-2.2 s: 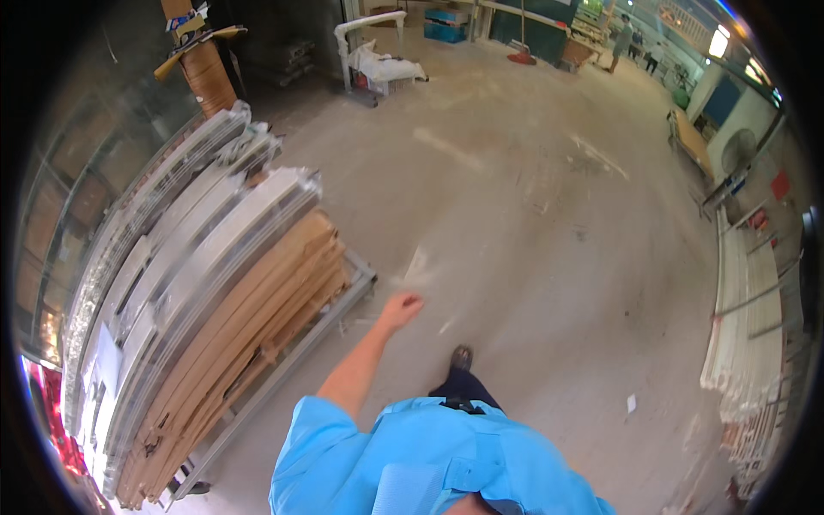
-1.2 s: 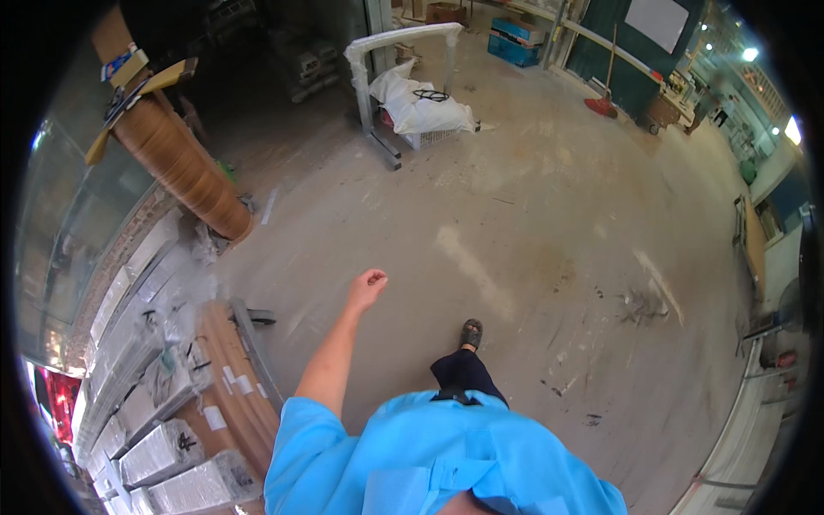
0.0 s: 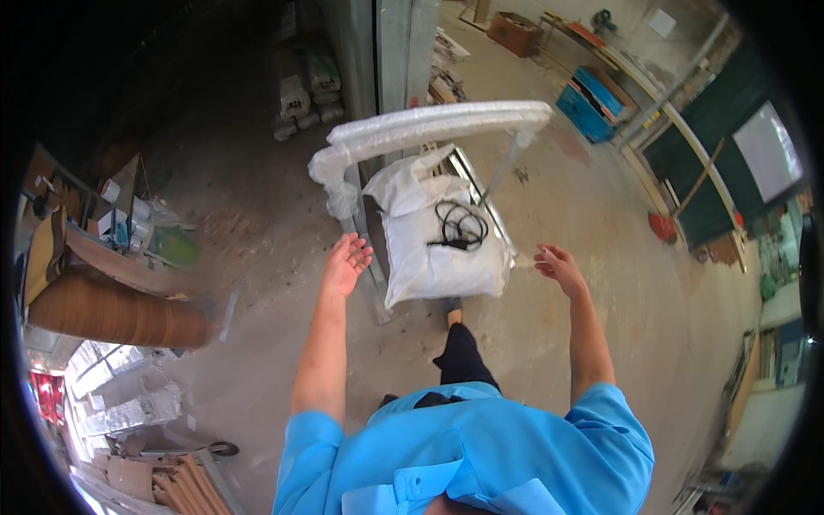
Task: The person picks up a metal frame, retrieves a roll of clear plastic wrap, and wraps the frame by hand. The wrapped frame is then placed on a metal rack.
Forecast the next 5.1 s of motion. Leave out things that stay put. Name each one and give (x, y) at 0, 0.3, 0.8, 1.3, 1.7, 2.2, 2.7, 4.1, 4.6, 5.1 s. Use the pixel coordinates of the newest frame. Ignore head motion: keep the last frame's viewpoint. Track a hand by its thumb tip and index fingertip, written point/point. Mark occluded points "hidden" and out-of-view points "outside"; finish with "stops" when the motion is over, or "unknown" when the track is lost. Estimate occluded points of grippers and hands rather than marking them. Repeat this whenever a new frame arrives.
metal trestle stand with plastic-wrapped top bar: (431, 130) (431, 130) (426, 124) (435, 144) (454, 190) (512, 312) (586, 445) outside outside outside
metal trestle stand with white wrapped top bar: (438, 113) (438, 113) (430, 108) (436, 127) (456, 166) (516, 282) (590, 429) outside outside hidden
left hand: (344, 237)/(355, 235) (329, 188)/(352, 183) (340, 154)/(337, 150) (333, 182)/(337, 181) (339, 230)/(344, 226) (378, 367)/(380, 346) outside/(475, 497) outside outside outside
right hand: (546, 249)/(538, 246) (536, 146)/(521, 152) (530, 123)/(512, 120) (536, 129)/(517, 129) (565, 168)/(543, 167) (615, 251)/(589, 245) (649, 324)/(624, 316) outside unknown

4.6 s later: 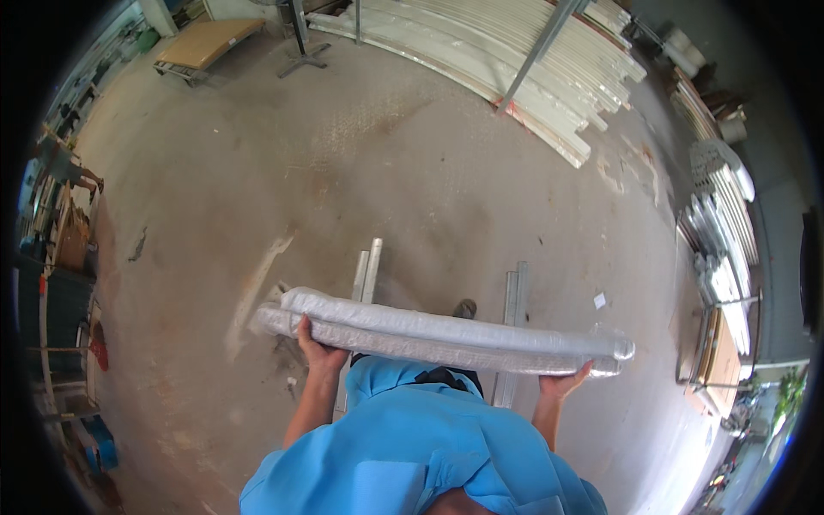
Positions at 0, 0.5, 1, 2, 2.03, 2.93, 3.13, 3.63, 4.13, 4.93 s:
metal trestle stand with plastic-wrapped top bar: (438, 353) (466, 200) (419, 105) (444, 112) (448, 114) (562, 209) (574, 215) (584, 216) (606, 210) (565, 245)
metal trestle stand with white wrapped top bar: (457, 331) (471, 171) (415, 83) (381, 76) stops
left hand: (303, 315)/(322, 302) (319, 267)/(330, 249) (313, 203)/(318, 203) (350, 233)/(362, 226) (354, 235)/(366, 228) (503, 318)/(508, 300) (515, 331)/(520, 312) (516, 334)/(508, 325) (574, 249)/(564, 239) (585, 377)/(575, 387)
right hand: (595, 360)/(580, 340) (566, 168)/(544, 166) (481, 75)/(463, 82) (485, 75)/(478, 83) (489, 75)/(481, 84) (580, 134)/(572, 143) (589, 145)/(582, 155) (597, 170)/(584, 180) (589, 199)/(584, 180) (582, 175)/(573, 168)

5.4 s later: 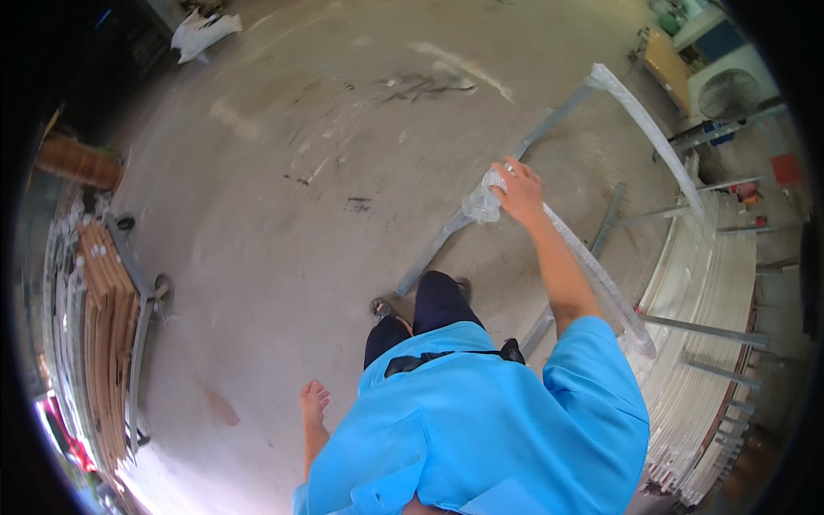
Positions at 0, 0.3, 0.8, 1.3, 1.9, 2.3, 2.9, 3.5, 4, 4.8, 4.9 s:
left hand: (316, 382)/(316, 381) (295, 320)/(295, 320) (301, 244)/(299, 245) (288, 182)/(286, 187) (286, 93)/(285, 90) (262, 141)/(259, 146) (190, 88)/(188, 92) (168, 98)/(169, 102) (123, 120)/(124, 123) (101, 143)/(103, 144) (91, 143)/(92, 146)
right hand: (500, 190)/(499, 170) (491, 195)/(492, 196) (482, 144)/(485, 146) (462, 108)/(464, 114) (436, 73)/(440, 73) (334, 5)/(336, 7) (288, 20)/(293, 21) (199, 26)/(202, 25) (189, 40)/(190, 40) (81, 111)/(82, 111) (75, 122)/(75, 124)

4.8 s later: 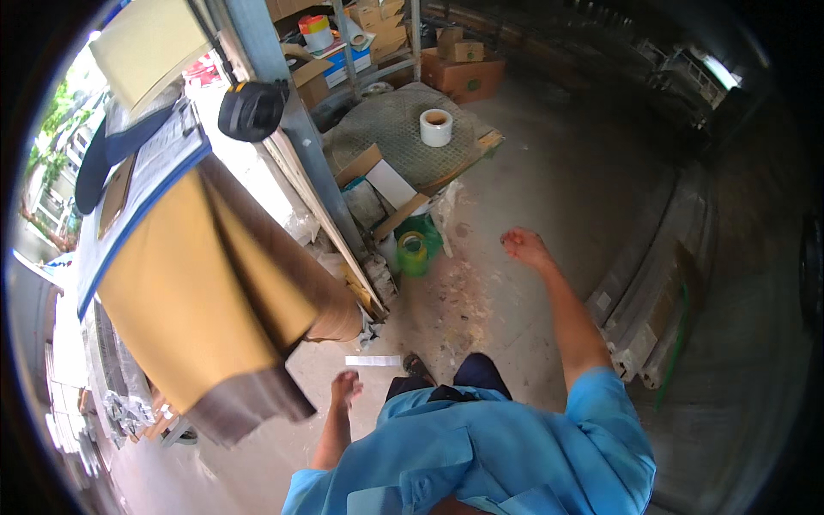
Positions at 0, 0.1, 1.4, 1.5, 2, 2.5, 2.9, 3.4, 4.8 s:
roll of clear plastic wrap: (436, 127) (436, 127) (452, 250) (434, 302) outside outside outside hidden hidden
left hand: (352, 374)/(354, 372) (353, 346)/(353, 343) (457, 411)/(453, 412) (451, 436)/(446, 436) outside outside outside outside unknown
right hand: (505, 242)/(504, 241) (484, 203)/(482, 200) (449, 247)/(444, 243) (431, 298)/(423, 296) outside outside outside unknown

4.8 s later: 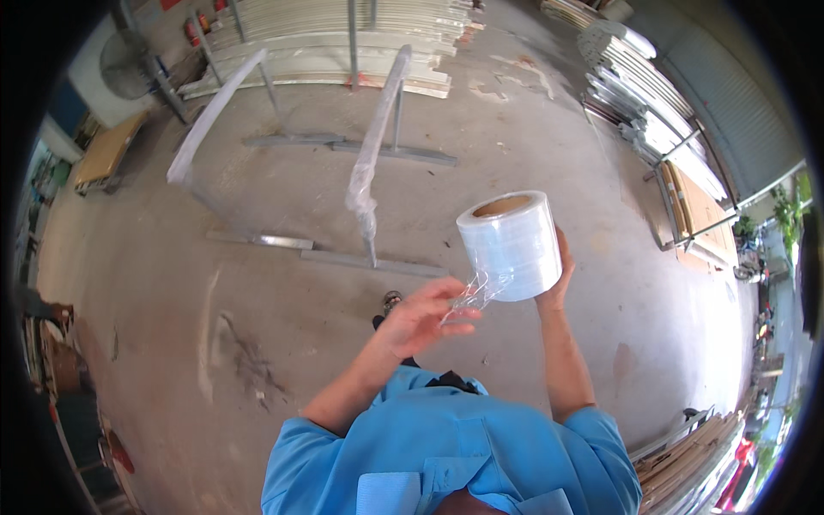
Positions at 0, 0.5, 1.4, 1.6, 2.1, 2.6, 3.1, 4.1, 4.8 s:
roll of clear plastic wrap: (510, 246) (525, 142) (483, 26) (460, 14) (392, 7) (325, 10) (259, 29) (186, 88) (162, 74)
left hand: (440, 294)/(461, 282) (505, 164)/(506, 170) (466, 40)/(464, 43) (440, 30)/(438, 33) (388, 13)/(381, 18) (326, 8)/(317, 14) (255, 29)/(253, 34) (182, 90)/(183, 92) (155, 76)/(141, 91)
right hand: (530, 248)/(545, 220) (540, 142)/(547, 120) (490, 22)/(486, 10) (466, 8)/outside (393, 1)/outside (325, 9)/(317, 7) (270, 17)/(261, 14) (165, 53)/(160, 53) (139, 83)/(138, 79)

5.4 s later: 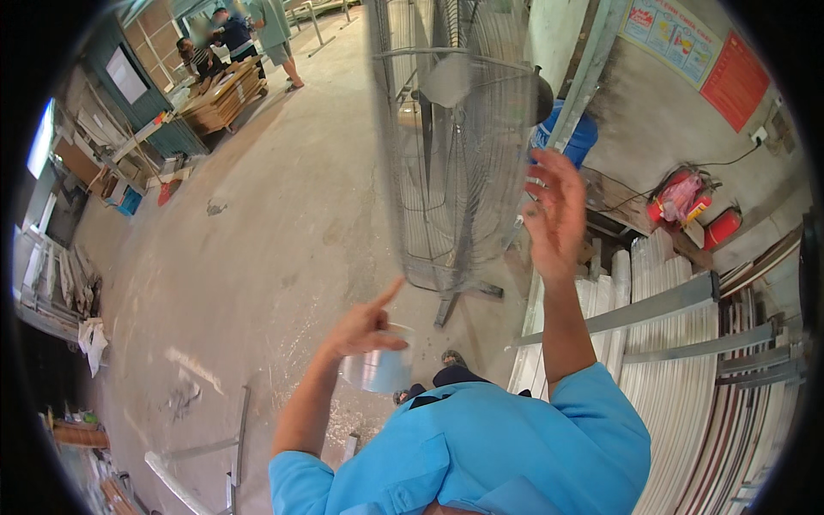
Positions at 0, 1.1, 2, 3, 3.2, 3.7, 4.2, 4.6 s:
roll of clear plastic wrap: (377, 359) (394, 373) (344, 412) (309, 284) (291, 243) (342, 259) (330, 299) (284, 305)
large black pedestal fan: (453, 109) (477, 119) (477, 104) (406, 80) stops
left hand: (400, 346)/(395, 277) (410, 354)/(407, 330) (336, 391)/(331, 385) (300, 267)/(301, 266) (285, 222)/(288, 222) (312, 193)/(319, 197) (442, 55)/(455, 52) (491, 56)/(508, 49)
right hand: (519, 204)/(550, 157) (678, 169)/(680, 152) (677, 173)/(689, 156) (403, 233)/(399, 217) (313, 254)/(313, 214) (356, 263)/(372, 239) (323, 306)/(341, 306) (268, 310)/(286, 314)

